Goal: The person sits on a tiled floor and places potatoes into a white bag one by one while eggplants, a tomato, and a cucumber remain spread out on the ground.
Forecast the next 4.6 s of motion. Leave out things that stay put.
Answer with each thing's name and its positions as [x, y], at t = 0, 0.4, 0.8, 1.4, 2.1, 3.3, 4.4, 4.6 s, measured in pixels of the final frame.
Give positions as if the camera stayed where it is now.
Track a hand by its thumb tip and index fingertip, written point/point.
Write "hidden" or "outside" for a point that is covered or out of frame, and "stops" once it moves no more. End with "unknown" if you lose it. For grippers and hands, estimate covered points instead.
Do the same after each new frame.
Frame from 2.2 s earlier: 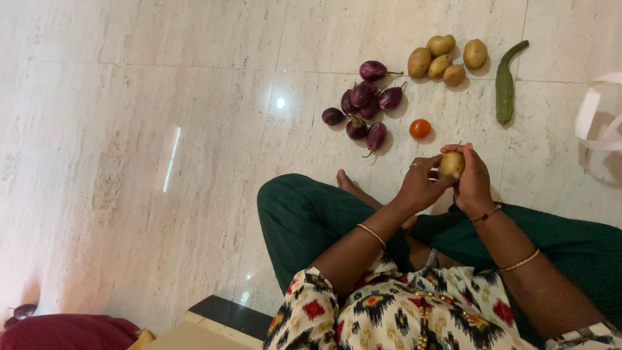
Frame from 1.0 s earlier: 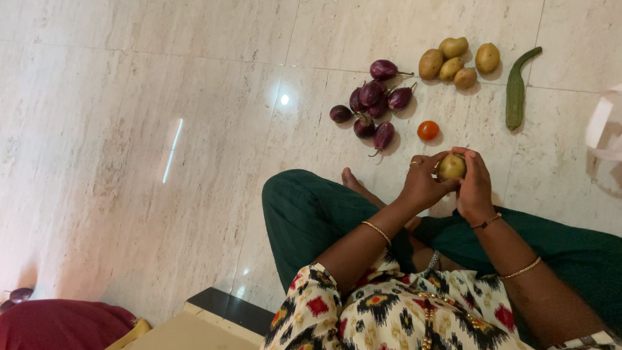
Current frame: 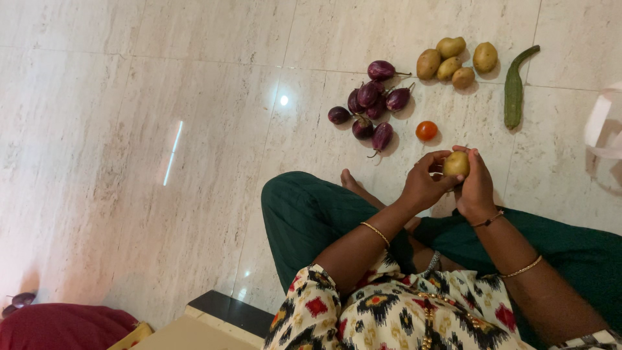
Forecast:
left hand: [461, 178]/[449, 154] [457, 180]/[449, 153] [456, 181]/[449, 152] [456, 179]/[446, 152] [454, 176]/[441, 151] [453, 172]/[449, 153] [447, 166]/[448, 155] [454, 173]/[448, 151]

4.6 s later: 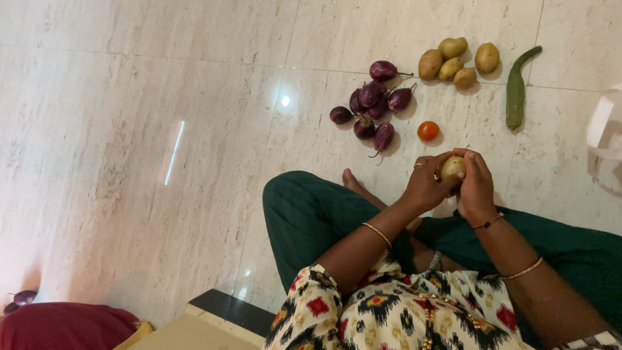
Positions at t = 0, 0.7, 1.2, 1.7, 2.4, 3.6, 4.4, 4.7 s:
small dark checked cloth: [454, 192] [456, 192] [458, 189] [467, 174] [454, 192] [454, 193] [459, 190] [467, 180]
left hand: [457, 174]/[452, 153] [461, 176]/[453, 161] [445, 164]/[450, 157] [458, 181]/[447, 155] [459, 180]/[453, 157] [455, 181]/[450, 156] [460, 185]/[451, 157] [461, 184]/[451, 156]

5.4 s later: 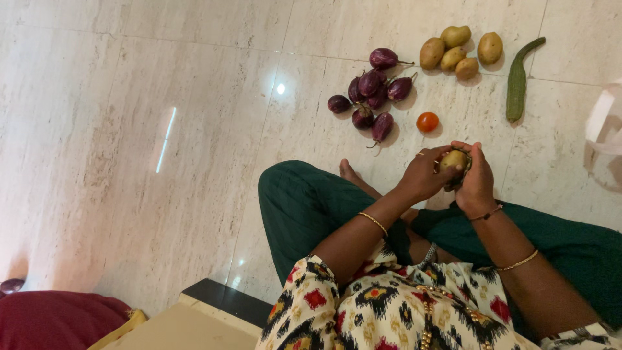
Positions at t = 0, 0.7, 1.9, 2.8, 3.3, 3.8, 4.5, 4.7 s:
smooth yellow-green potato: [453, 161] [453, 164] [446, 160] [448, 160] [448, 160] [450, 162] [417, 144] [355, 106]
small dark checked cloth: [466, 170] [466, 167] [460, 163] [462, 162] [463, 157] [463, 157] [465, 145] [462, 145]
left hand: [457, 168]/[449, 150] [459, 172]/[447, 149] [452, 175]/[438, 143] [454, 170]/[446, 144] [459, 174]/[447, 144] [458, 176]/[452, 147] [423, 159]/[423, 128] [365, 120]/[359, 92]
right hand: [480, 145]/[454, 144] [479, 145]/[453, 144] [474, 142]/[451, 141] [476, 141]/[452, 140] [479, 139]/[453, 139] [476, 138]/[449, 139] [459, 145]/[457, 139] [459, 145]/[451, 140]

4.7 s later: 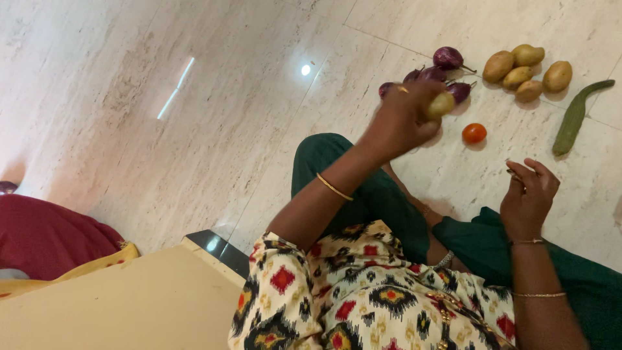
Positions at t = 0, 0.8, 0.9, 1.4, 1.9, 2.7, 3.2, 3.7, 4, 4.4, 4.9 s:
smooth yellow-green potato: [438, 105] [386, 62] [384, 58] [389, 51] [606, 47] outside stops
small dark checked cloth: [516, 177] [516, 182] [516, 183] [518, 182] [499, 171] [505, 164] [494, 139] hidden hidden hidden outside
left hand: [436, 122]/[441, 91] [390, 63]/[384, 53] [387, 54]/[382, 50] [391, 53]/[394, 34] [586, 49]/[603, 42] outside outside outside outside outside outside
right hand: [512, 176]/[506, 168] [517, 185]/[509, 169] [516, 187]/[509, 171] [519, 186]/[512, 170] [499, 177]/[496, 161] [492, 169]/[493, 157] [504, 168]/[509, 154] [503, 169]/[507, 154] [499, 170]/[503, 153] [473, 159]/[477, 143] outside

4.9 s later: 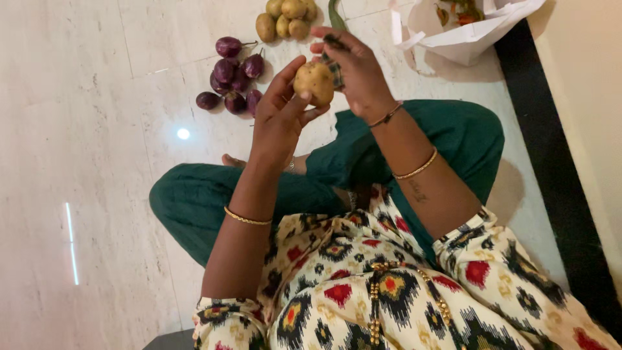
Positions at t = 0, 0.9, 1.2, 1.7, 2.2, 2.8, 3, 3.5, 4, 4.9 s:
round tan potato: [314, 84] [287, 69] [292, 67] [295, 68] [293, 66] [298, 77] [303, 77] [305, 83] stops
small dark checked cloth: [332, 66] [293, 69] [294, 67] [294, 63] [288, 65] [297, 66] [301, 74] [305, 83] stops
left hand: [307, 94]/[304, 59] [291, 81]/[283, 61] [303, 87]/[289, 58] [305, 88]/[290, 66] [298, 90]/[288, 65] [311, 93]/[297, 73] [310, 90]/[297, 78] [315, 92]/[303, 78] [315, 92]/[306, 78] [317, 89]/[309, 74]
right hand: [331, 52]/[318, 36] [295, 75]/[286, 54] [296, 72]/[293, 43] [297, 72]/[294, 42] [295, 77]/[287, 53] [304, 69]/[294, 55] [309, 78]/[301, 62] [312, 84]/[302, 62] stops

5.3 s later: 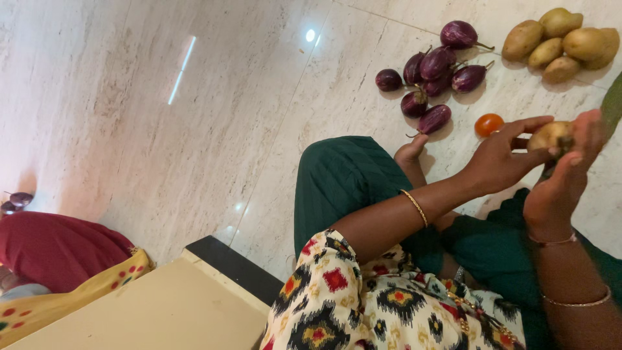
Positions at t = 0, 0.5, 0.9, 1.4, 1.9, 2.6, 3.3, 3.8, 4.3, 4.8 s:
small dark checked cloth: [563, 147] [564, 140] [581, 138] [574, 145] [567, 146] [573, 145] [582, 143] [577, 141] [569, 141] [557, 141]
left hand: [551, 155]/[550, 122] [550, 155]/[555, 124] [558, 165]/[561, 130] [556, 171]/[556, 130] [549, 173]/[560, 130] [551, 165]/[550, 125] [544, 161]/[552, 126] [552, 160]/[553, 127] [549, 160]/[550, 124] [549, 150]/[543, 120]
right hand: [564, 160]/[582, 116] [567, 156]/[581, 113] [589, 149]/[595, 114] [591, 156]/[592, 114] [583, 156]/[588, 121] [596, 154]/[589, 118] [604, 145]/[594, 111] [594, 148]/[593, 115] [587, 150]/[586, 118] [571, 152]/[579, 112]

